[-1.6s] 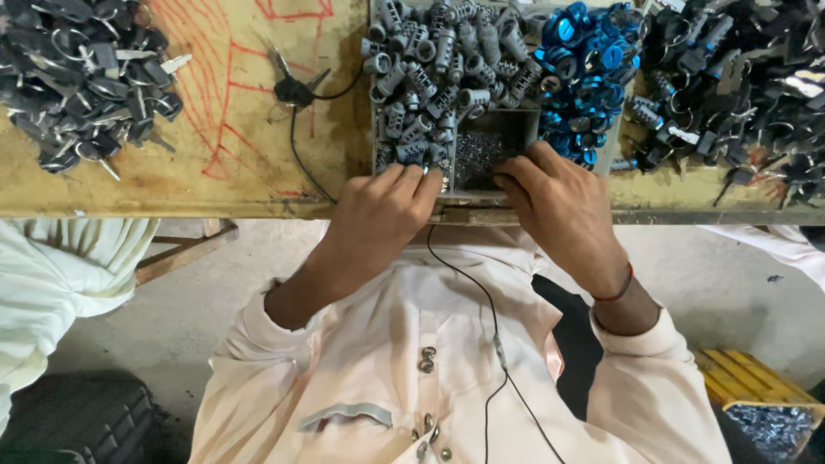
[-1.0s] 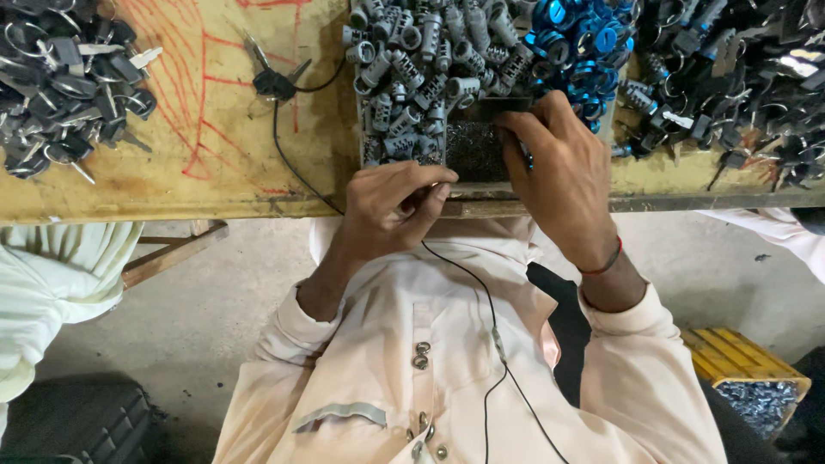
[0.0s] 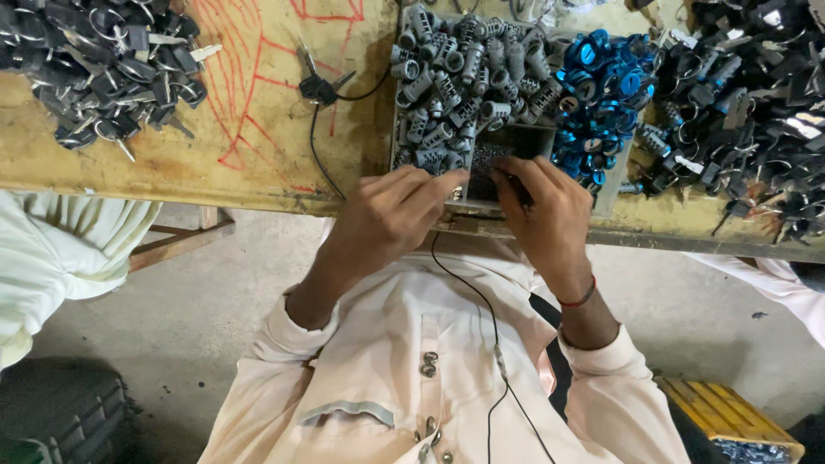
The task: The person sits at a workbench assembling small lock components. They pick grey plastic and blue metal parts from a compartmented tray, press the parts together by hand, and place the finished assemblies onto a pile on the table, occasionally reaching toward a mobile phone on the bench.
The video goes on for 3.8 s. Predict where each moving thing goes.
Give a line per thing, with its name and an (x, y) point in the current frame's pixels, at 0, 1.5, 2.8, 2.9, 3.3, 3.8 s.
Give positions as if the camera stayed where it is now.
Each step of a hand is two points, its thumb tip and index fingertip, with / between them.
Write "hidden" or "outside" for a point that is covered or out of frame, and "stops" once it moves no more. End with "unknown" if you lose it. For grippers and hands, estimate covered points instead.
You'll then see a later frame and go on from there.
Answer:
tiny metal lock part: hidden hidden (518, 212) (518, 211) (516, 210) (505, 222)
left hand: (438, 202)/(458, 173) (460, 210)/(466, 195) (504, 221)/(509, 215) (501, 219)/(507, 213) (500, 218)/(504, 209) (495, 224)/(494, 215)
right hand: (498, 177)/(499, 164) (536, 182)/(528, 186) (530, 210)/(527, 194) (528, 212)/(523, 196) (525, 213)/(520, 204) (578, 208)/(583, 200)

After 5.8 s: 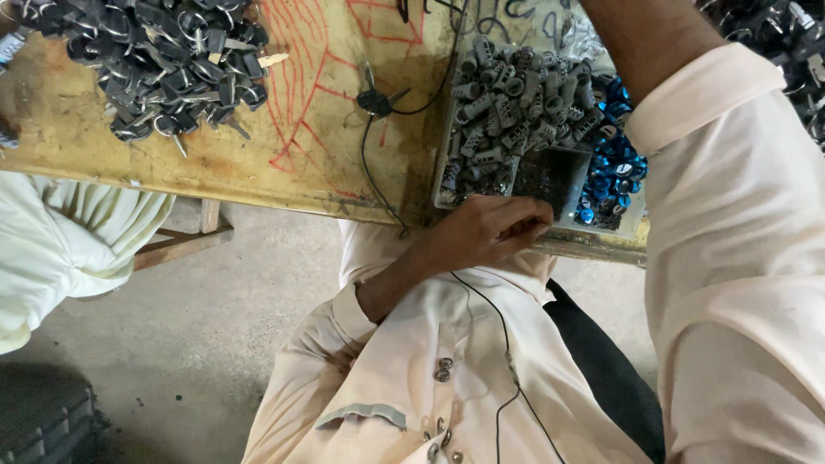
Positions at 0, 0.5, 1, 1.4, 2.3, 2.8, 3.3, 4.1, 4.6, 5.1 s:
blue keypad mobile phone: hidden hidden (464, 9) (477, 22) (500, 4) (498, 6) (501, 0) (511, 3) (511, 1) outside

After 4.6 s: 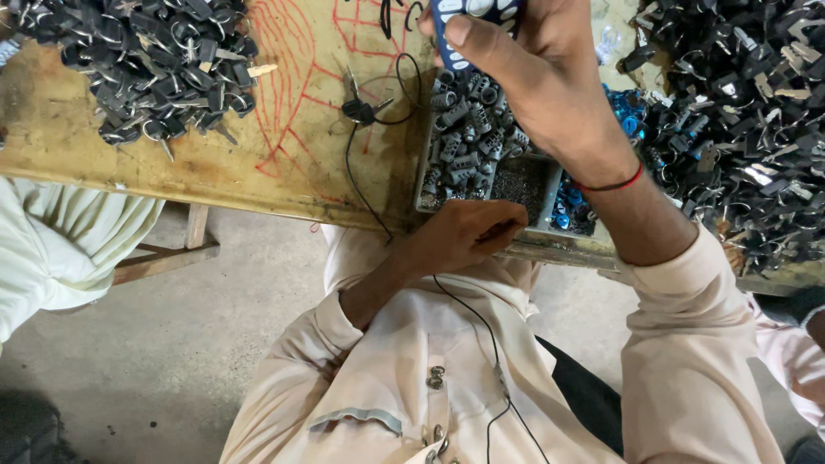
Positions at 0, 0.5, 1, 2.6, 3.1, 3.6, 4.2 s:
tiny metal lock part: hidden hidden (469, 134) (427, 13) (417, 6) (363, 26) (489, 232)
left hand: (517, 234)/(520, 219) (521, 233)/(524, 218) (454, 133)/(453, 126) outside outside (357, 32)/(373, 25) (478, 232)/(483, 230)
right hand: (454, 27)/(451, 12) (448, 21)/outside (465, 17)/outside unknown

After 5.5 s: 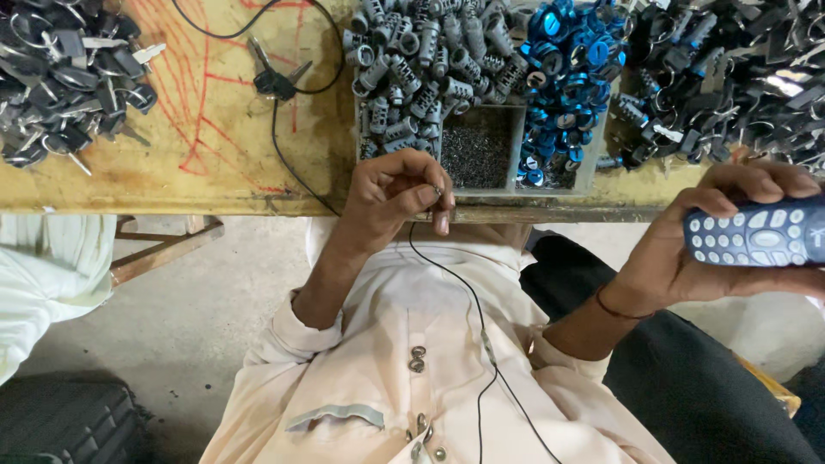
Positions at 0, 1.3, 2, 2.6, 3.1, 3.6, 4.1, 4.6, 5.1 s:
tiny metal lock part: (438, 191) (457, 220) (470, 229) (478, 200) (484, 218) (477, 230) (476, 257) (473, 250) (474, 244)
left hand: (430, 194)/(435, 189) (446, 221)/(450, 216) (459, 230)/(462, 226) (465, 204)/(475, 199) (470, 220)/(475, 209) (468, 233)/(476, 228) (463, 257)/(471, 252) (460, 252)/(467, 244) (463, 247)/(469, 238)
right hand: (793, 285)/(788, 214) (562, 182)/(575, 181) (573, 179)/(584, 169) (486, 212)/(499, 206) (497, 223)/(502, 216) (494, 225)/(487, 229) (477, 180)/(479, 169) (530, 86)/(541, 73) (530, 92)/(545, 82)

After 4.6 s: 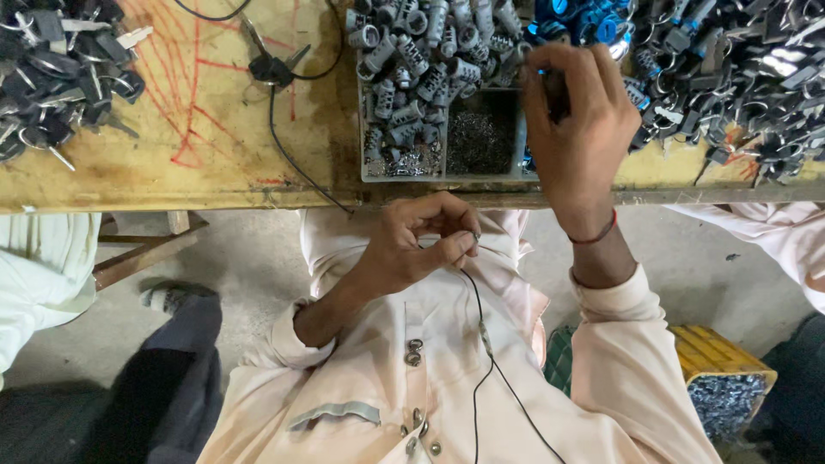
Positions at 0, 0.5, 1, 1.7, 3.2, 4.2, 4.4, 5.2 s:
tiny metal lock part: (477, 236) (477, 230) (482, 232) (478, 214) hidden hidden hidden hidden
grey lock cylinder: hidden (520, 60) (520, 52) (489, 208) (507, 233) (502, 215) (483, 235) (543, 190)
blue metal lock cap: hidden hidden hidden hidden (592, 146) (511, 220) (494, 237) (555, 192)
left hand: (464, 239)/(470, 231) (466, 233)/(471, 224) (471, 236)/(476, 225) (474, 219)/(466, 217) (489, 248)/(497, 236) (493, 243)/(509, 219) (486, 242)/(497, 218) (545, 206)/(559, 176)
right hand: (531, 68)/(543, 54) (531, 75)/(548, 63) (525, 67)/(542, 42) (497, 210)/(490, 189) (600, 147)/(601, 144) (492, 228)/(494, 195) (552, 219)/(542, 189) (628, 187)/(643, 170)

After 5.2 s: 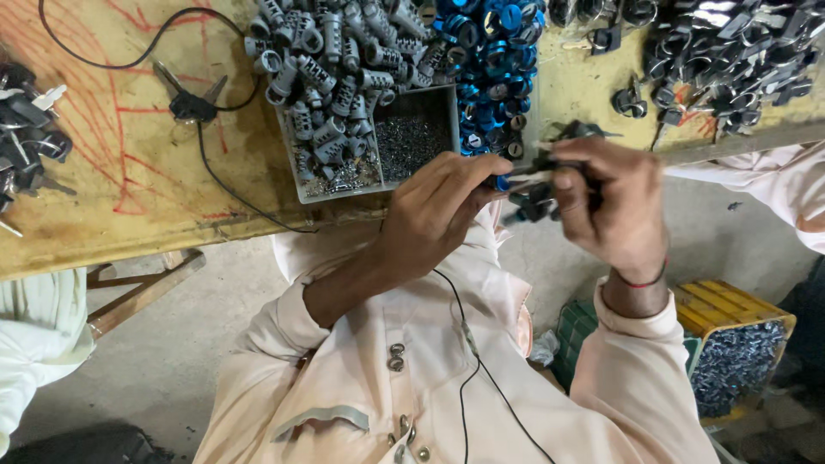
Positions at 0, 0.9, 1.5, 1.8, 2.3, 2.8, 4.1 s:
black-headed keys on a ring: (547, 187) (666, 130) hidden hidden hidden hidden hidden
left hand: (494, 196)/(497, 166) (435, 210)/(447, 187) (343, 197)/(349, 182) (343, 193)/(349, 186) (381, 186)/(374, 177) (432, 182)/(435, 160) (424, 209)/(430, 198)
right hand: (579, 163)/(588, 145) (735, 79)/(757, 45) (446, 160)/(449, 152) (439, 158)/(447, 148) (437, 154)/(436, 142) (457, 175)/(450, 174) (500, 155)/(513, 151)

